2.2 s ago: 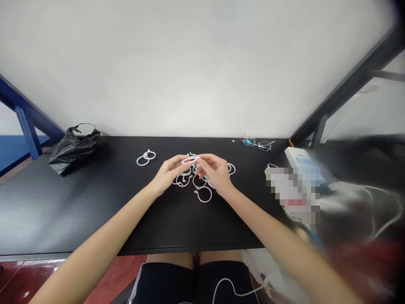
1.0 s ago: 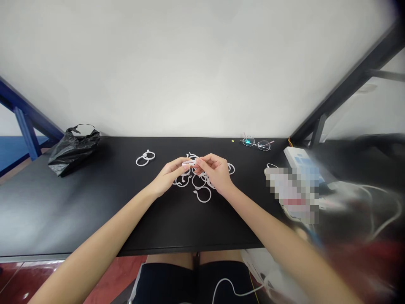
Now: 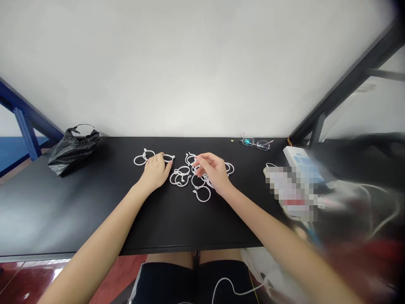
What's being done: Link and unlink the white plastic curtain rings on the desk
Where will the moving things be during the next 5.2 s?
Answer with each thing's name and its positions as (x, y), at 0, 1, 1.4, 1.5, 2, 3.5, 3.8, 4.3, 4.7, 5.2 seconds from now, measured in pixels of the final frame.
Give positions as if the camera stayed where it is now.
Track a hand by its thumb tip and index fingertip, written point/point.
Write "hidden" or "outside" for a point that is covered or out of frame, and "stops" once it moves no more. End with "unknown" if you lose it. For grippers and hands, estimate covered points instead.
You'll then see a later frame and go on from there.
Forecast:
white plastic curtain ring: (184, 171) (184, 171) (184, 171) (183, 170) (182, 169) (179, 167) (179, 167) (177, 163) (181, 167) (183, 169)
left hand: (171, 161)/(166, 155) (189, 171)/(192, 161) (189, 171)/(194, 164) (188, 170)/(194, 164) (185, 164)/(189, 163) (182, 166)/(187, 163) (183, 164)/(187, 164) (185, 160)/(179, 160) stops
right hand: (197, 156)/(196, 160) (196, 157)/(196, 161) (195, 158)/(195, 162) (195, 158)/(195, 163) (195, 159)/(195, 163) (195, 160)/(194, 164) (194, 160)/(194, 164) (193, 164)/(194, 160) (187, 172)/(185, 166) (188, 171)/(189, 170)

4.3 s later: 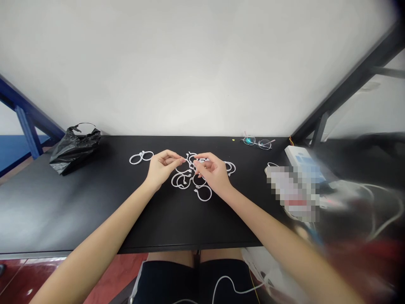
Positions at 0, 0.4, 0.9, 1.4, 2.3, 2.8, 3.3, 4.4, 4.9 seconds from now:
white plastic curtain ring: (178, 161) (182, 165) (184, 168) (185, 168) (186, 166) (185, 165) (162, 154) (156, 161) (156, 161)
left hand: (185, 159)/(180, 159) (187, 162)/(181, 162) (185, 160)/(178, 160) (191, 165)/(192, 164) (192, 167)/(193, 167) (192, 168)/(192, 166) (167, 156)/(162, 150) (193, 177)/(196, 163) (194, 174)/(193, 162)
right hand: (193, 163)/(194, 159) (188, 171)/(186, 165) (189, 170)/(189, 169) (192, 165)/(195, 168) (193, 163)/(195, 166) (192, 163)/(194, 166) (194, 161)/(194, 163) (196, 164)/(194, 165) (196, 164)/(194, 166)

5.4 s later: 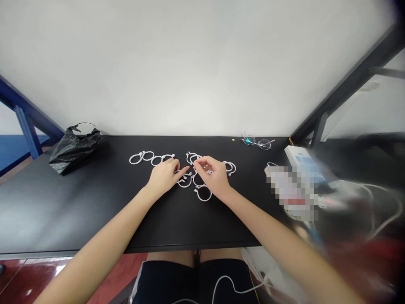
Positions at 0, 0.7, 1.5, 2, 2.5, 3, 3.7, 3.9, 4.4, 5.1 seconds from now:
white plastic curtain ring: (178, 172) (179, 172) (177, 169) (181, 166) (187, 168) (187, 170) (190, 169) stops
left hand: (188, 167)/(177, 173) (190, 169)/(179, 173) (186, 175)/(181, 172) (185, 161)/(176, 169) (187, 163)/(191, 160) (188, 163)/(193, 165) (190, 165)/(198, 166) (190, 168)/(197, 160) (190, 175)/(192, 161) (191, 175)/(192, 163)
right hand: (196, 164)/(194, 167) (195, 165)/(194, 167) (195, 164)/(194, 166) (192, 169)/(191, 167) (191, 171)/(188, 165) (193, 170)/(190, 164) (191, 169)/(186, 165) (192, 169)/(189, 168) (193, 168)/(190, 168) (193, 167)/(193, 169)

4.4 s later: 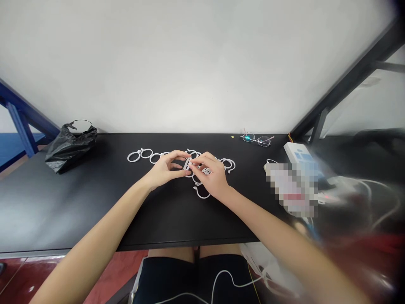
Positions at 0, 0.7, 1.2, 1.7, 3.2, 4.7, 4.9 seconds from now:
white plastic curtain ring: (187, 164) (188, 164) (172, 154) (161, 155) hidden hidden hidden
white plastic curtain ring: (188, 172) (188, 172) (188, 172) (187, 171) (186, 164) (185, 164) (167, 153)
left hand: (189, 173)/(191, 158) (190, 173)/(191, 160) (178, 159)/(177, 149) (164, 157)/(162, 153) (188, 162)/(189, 154) (190, 171)/(192, 159) (176, 156)/(174, 148)
right hand: (192, 165)/(189, 165) (192, 164)/(192, 166) (185, 175)/(185, 168) (183, 187)/(182, 186) (187, 172)/(187, 177) (191, 164)/(190, 163) (191, 166)/(190, 166)

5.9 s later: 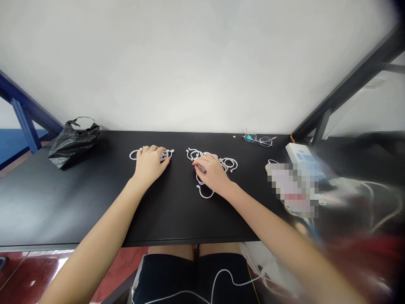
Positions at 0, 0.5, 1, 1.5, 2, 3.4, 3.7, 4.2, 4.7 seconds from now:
white plastic curtain ring: (200, 167) (200, 163) (190, 161) (189, 159) (186, 156) (186, 164) (186, 164) (188, 164) (183, 160)
left hand: (169, 157)/(166, 153) (170, 155)/(170, 151) (191, 156)/(192, 167) (191, 157)/(188, 165) (184, 152)/(180, 160) (193, 164)/(188, 167) (193, 164)/(186, 170) (193, 164)/(188, 174) (190, 161)/(185, 160)
right hand: (197, 165)/(193, 169) (200, 162)/(194, 165) (196, 163)/(191, 165) (193, 168)/(188, 168) (193, 165)/(192, 157) (193, 165)/(192, 164) (193, 164)/(191, 164) (192, 164)/(191, 167) (195, 162)/(193, 162)

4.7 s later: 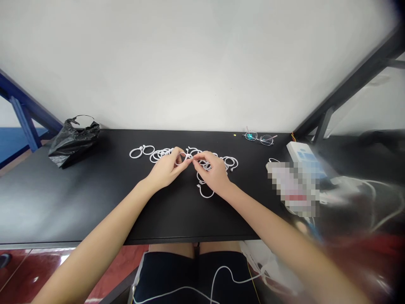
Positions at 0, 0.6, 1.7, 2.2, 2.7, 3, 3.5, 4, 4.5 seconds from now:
white plastic curtain ring: (183, 159) (165, 154) (162, 151) hidden hidden hidden hidden hidden hidden
white plastic curtain ring: hidden hidden (196, 156) (192, 155) (188, 158) (187, 162) (184, 161) (183, 161) (179, 157)
left hand: (190, 160)/(185, 158) (174, 158)/(166, 154) (173, 159)/(166, 152) (190, 159)/(187, 158) (194, 156)/(197, 157) (192, 156)/(195, 158) (190, 154)/(191, 158) (189, 153)/(187, 157) (182, 148)/(174, 153)
right hand: (195, 161)/(193, 161) (197, 165)/(194, 163) (199, 162)/(197, 163) (199, 157)/(196, 161) (188, 168)/(187, 175) (187, 170)/(184, 176) (189, 168)/(186, 162) (193, 164)/(191, 164) (191, 167)/(190, 170)

